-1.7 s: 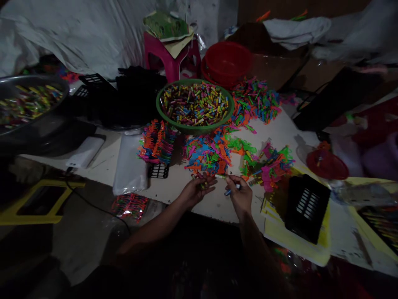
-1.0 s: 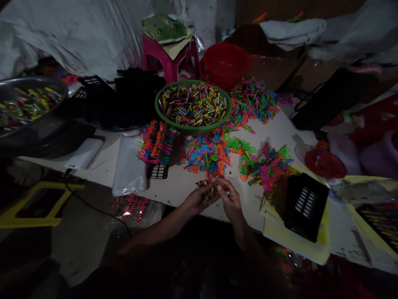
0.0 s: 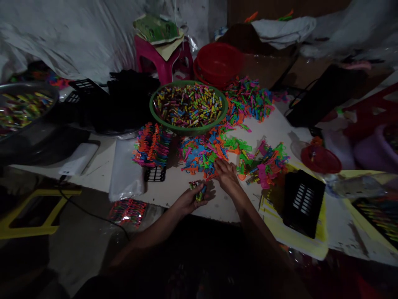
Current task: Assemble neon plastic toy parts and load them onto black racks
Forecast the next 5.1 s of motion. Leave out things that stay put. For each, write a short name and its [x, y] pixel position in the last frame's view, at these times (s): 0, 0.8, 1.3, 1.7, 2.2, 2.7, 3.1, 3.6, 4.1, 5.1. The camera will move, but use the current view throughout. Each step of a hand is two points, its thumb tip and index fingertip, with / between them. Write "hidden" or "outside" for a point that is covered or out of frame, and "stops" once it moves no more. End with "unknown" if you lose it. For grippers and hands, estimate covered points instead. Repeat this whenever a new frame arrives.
bunch of small colourful tubes: [198, 190] [205, 190] [204, 191] [204, 196] [199, 184] [201, 184] [205, 188] [204, 192] [204, 191] [203, 182]
orange and blue toy gun: [215, 171] [226, 182] [225, 183] [223, 184] hidden hidden hidden hidden hidden hidden
orange and blue toy gun: hidden hidden hidden hidden [217, 177] [222, 188] [223, 194] [225, 189] [235, 182] [254, 178]
left hand: [204, 185]/[205, 187] [217, 193]/[216, 186] [216, 194]/[216, 189] [218, 199]/[216, 189] [210, 186]/[207, 182] [214, 186]/[211, 186] [220, 193]/[219, 192] [219, 196]/[217, 191] [215, 193]/[212, 188] [219, 185]/[213, 183]
right hand: [215, 174]/[212, 162] [224, 186]/[221, 184] [223, 187]/[218, 186] [220, 187]/[216, 187] [216, 182]/[221, 178] [227, 192]/[230, 179] [224, 195]/[225, 193] [229, 185]/[231, 193] [241, 177]/[242, 181] [235, 185]/[234, 172]

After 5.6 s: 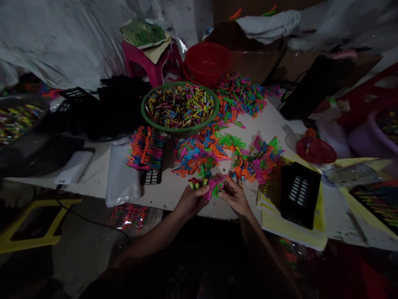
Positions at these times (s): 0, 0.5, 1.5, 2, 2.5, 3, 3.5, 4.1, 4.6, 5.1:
bunch of small colourful tubes: [198, 184] [200, 189] [201, 184] [203, 179] [203, 183] [206, 193] [195, 178] [194, 176] [199, 182] [200, 187]
green and orange toy gun: hidden hidden hidden hidden [210, 164] [210, 164] [211, 165] [211, 174] [221, 178] [219, 181]
left hand: [212, 187]/[210, 185] [215, 190]/[209, 183] [211, 187]/[208, 185] [212, 181]/[212, 176] [213, 186]/[212, 177] [218, 196]/[218, 186] [200, 176]/[200, 177] [205, 177]/[200, 179] [210, 183]/[208, 178] [212, 187]/[211, 180]
right hand: [219, 194]/[215, 181] [220, 181]/[220, 188] [228, 160]/[226, 152] [228, 179]/[224, 178] [217, 177]/[216, 181] [217, 180]/[217, 186] [212, 171]/[213, 167] [223, 177]/[223, 166] [220, 178]/[219, 179] [218, 181]/[218, 185]

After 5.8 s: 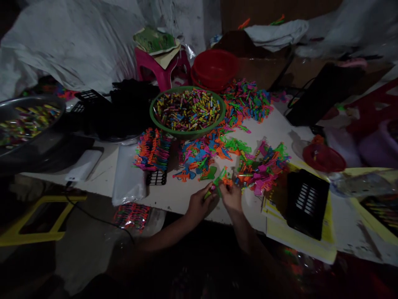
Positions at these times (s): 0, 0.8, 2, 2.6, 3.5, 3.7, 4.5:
handful of small colourful tubes: hidden hidden hidden hidden [217, 103] [229, 133] [225, 178]
left hand: [212, 193]/[212, 181] [198, 174]/[202, 181] [211, 185]/[209, 173] [215, 175]/[211, 162] [209, 171]/[209, 163] [207, 172]/[207, 162] [192, 165]/[191, 163]
right hand: [225, 180]/[223, 185] [223, 179]/[218, 180] [236, 178]/[246, 168] [221, 124]/[222, 118] [210, 105]/[214, 105] [222, 127]/[227, 126] [220, 175]/[220, 172]

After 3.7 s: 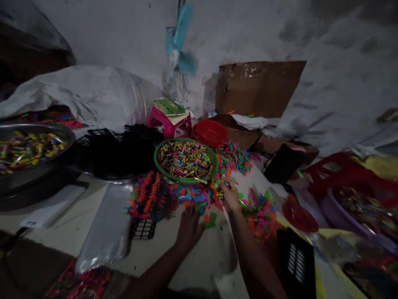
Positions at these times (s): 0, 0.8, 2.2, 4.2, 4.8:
handful of small colourful tubes: [224, 186] [220, 232] [208, 254] [214, 235] [215, 233]
left hand: [200, 223]/[201, 212] [186, 214]/[185, 212] [197, 218]/[203, 230] [214, 227]/[214, 228] [218, 229]/[215, 224]
right hand: [219, 180]/[222, 179] [214, 229]/[214, 225] [211, 248]/[203, 246] [228, 221]/[225, 230] [234, 218]/[229, 226]

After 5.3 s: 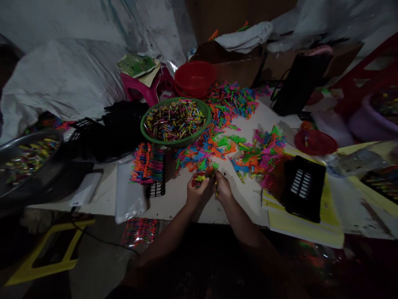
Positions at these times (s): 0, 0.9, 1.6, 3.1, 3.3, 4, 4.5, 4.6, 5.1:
handful of small colourful tubes: [204, 179] [202, 186] [198, 190] [200, 192] [191, 185] [193, 186] [193, 181] [196, 183] [194, 186]
green toy gun: [213, 168] [213, 168] [213, 168] [214, 179] hidden hidden hidden hidden hidden
orange and blue toy gun: hidden hidden hidden hidden hidden [216, 152] [214, 168] [207, 176] [211, 179]
left hand: [209, 178]/[205, 175] [206, 179]/[206, 181] [206, 193]/[207, 185] [210, 195]/[208, 190] [203, 186]/[199, 184] [205, 186]/[200, 185] [204, 184]/[199, 182] [207, 184]/[202, 182] [205, 190]/[202, 185]
right hand: [217, 167]/[216, 175] [210, 177]/[208, 175] [200, 184]/[200, 175] [215, 178]/[214, 181] [234, 166]/[241, 165] [216, 152]/[220, 151] [217, 167]/[223, 158] [211, 178]/[214, 171] [209, 180]/[206, 182]

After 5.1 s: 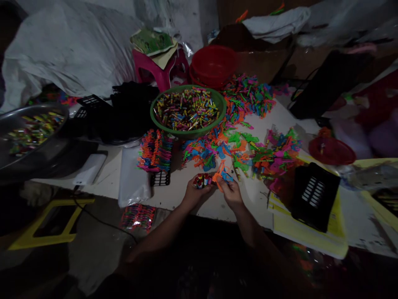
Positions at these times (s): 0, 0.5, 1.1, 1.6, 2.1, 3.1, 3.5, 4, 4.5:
handful of small colourful tubes: [203, 180] [204, 187] [201, 181] [206, 177] [201, 176] [208, 186] [196, 176] [196, 177] [199, 179]
orange and green toy gun: hidden hidden hidden [217, 170] [212, 186] [226, 177] hidden hidden hidden
left hand: [214, 186]/[210, 180] [213, 189]/[211, 186] [212, 183]/[209, 179] [217, 181]/[214, 175] [211, 179]/[209, 174] [222, 191]/[216, 187] [210, 178]/[205, 178] [208, 180]/[202, 178] [211, 182]/[204, 174]
right hand: [219, 177]/[215, 178] [213, 179]/[211, 184] [243, 149]/[238, 144] [219, 172]/[215, 164] [212, 185]/[210, 174] unknown

